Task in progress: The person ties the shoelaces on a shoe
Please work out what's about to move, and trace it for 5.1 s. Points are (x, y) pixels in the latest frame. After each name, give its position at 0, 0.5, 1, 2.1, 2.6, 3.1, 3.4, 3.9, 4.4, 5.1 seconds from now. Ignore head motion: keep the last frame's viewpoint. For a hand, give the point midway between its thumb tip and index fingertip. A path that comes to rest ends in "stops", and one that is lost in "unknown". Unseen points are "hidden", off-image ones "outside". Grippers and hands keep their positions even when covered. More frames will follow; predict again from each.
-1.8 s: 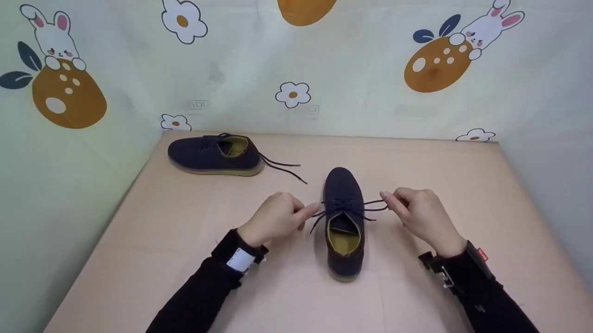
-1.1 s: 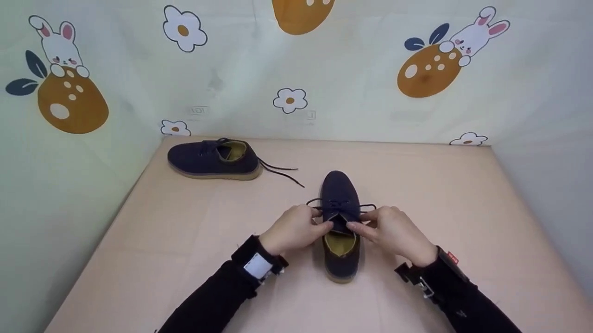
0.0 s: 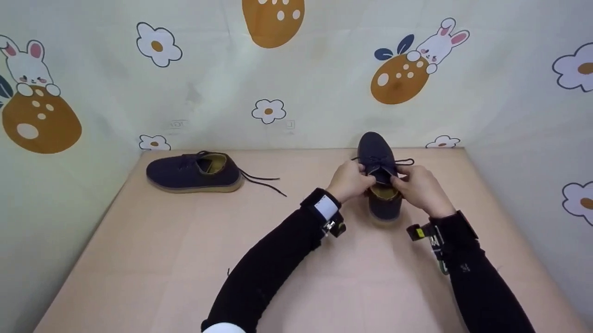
navy lace-up shoe: (196, 173) (196, 173) (196, 173) (196, 171) (195, 171) (231, 168) (282, 176) (330, 192) (324, 200) (328, 212)
left hand: (367, 184) (375, 176) (376, 179) (190, 160) (188, 171) (213, 165) (258, 168) (305, 185) (305, 194) (321, 193)
right hand: (387, 176) (396, 176) (397, 175) (383, 175) (372, 181) (360, 185) (347, 181) (347, 178) (354, 187) (357, 186)

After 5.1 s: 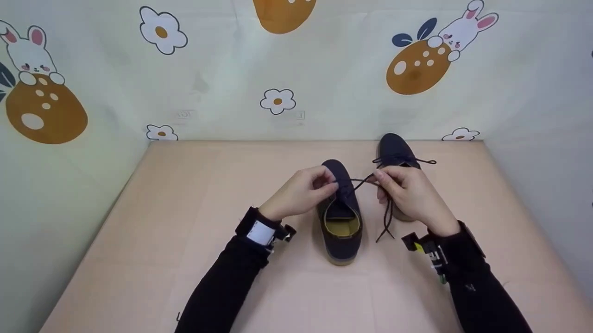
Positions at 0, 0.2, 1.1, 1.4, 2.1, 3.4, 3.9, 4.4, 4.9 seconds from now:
left hand: (332, 189) (314, 167) (309, 135) (367, 140) (309, 170) (325, 194) (323, 194) (301, 193) (311, 190)
right hand: (370, 182) (374, 182) (390, 191) (399, 193) (407, 182) (355, 191) (382, 168) (427, 157) (401, 172)

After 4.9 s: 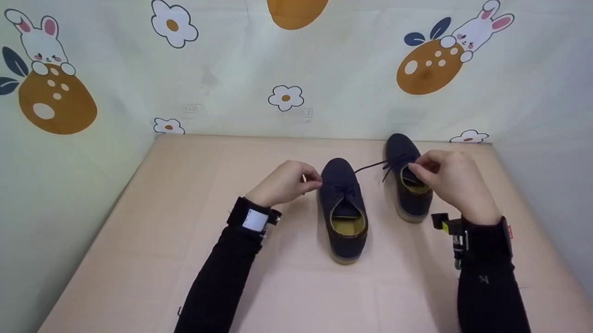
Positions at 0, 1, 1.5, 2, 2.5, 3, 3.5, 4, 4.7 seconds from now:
left hand: (318, 188) (326, 186) (326, 185) (325, 185) (324, 185) (319, 190) (330, 194) (309, 193) (294, 200)
right hand: (409, 172) (348, 196) (349, 185) (358, 188) (362, 188) (419, 185) (355, 195) (380, 196) (385, 201)

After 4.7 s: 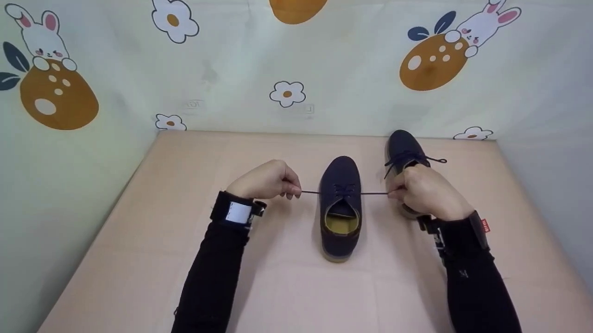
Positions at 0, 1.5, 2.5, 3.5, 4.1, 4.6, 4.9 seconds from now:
left hand: (295, 197) (336, 138) (333, 192) (324, 184) (323, 183) (325, 205) (327, 212)
right hand: (386, 198) (387, 193) (398, 189) (333, 170) (336, 193) (343, 185) (345, 183)

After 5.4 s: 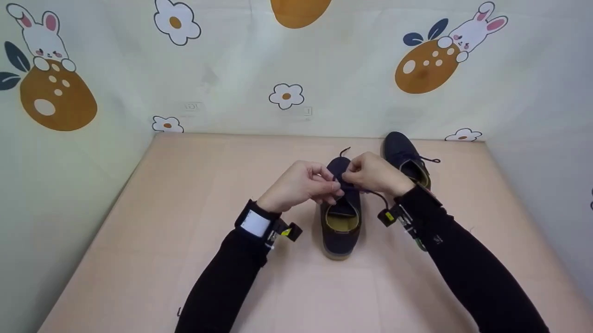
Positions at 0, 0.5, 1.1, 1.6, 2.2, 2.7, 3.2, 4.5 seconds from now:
right hand: (343, 183) (345, 182) (346, 183) (345, 182) (344, 181) (341, 187) (347, 205) (343, 195)

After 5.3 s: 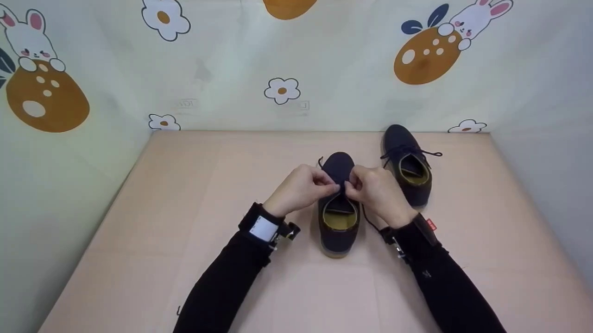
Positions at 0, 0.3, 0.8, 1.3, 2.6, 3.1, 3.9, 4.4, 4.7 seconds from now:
left hand: (333, 191) (331, 179) (335, 187) (332, 186) (320, 189) (307, 186) (314, 188) (306, 190) (299, 187)
right hand: (349, 188) (346, 186) (343, 183) (346, 183) (356, 190) (366, 187) (360, 192) (376, 195) (375, 193)

